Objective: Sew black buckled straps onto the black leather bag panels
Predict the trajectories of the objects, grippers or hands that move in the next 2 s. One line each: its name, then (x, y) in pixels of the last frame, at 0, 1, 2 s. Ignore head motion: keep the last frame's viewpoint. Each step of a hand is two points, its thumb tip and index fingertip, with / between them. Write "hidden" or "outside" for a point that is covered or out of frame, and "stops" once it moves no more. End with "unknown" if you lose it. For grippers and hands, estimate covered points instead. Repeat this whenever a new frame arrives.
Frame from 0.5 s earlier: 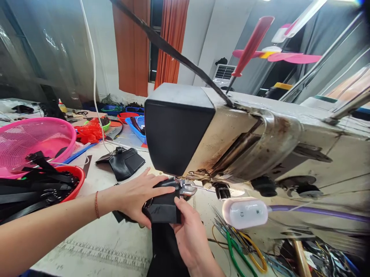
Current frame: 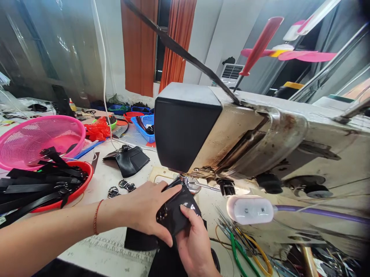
black leather bag panel with buckled strap: (172, 215) (197, 222) (194, 218)
left hand: (170, 244)/(181, 186) (203, 247)/(184, 193) (194, 267)/(192, 213)
right hand: (182, 203)/(181, 198) (200, 198)/(194, 201) (204, 216)/(198, 206)

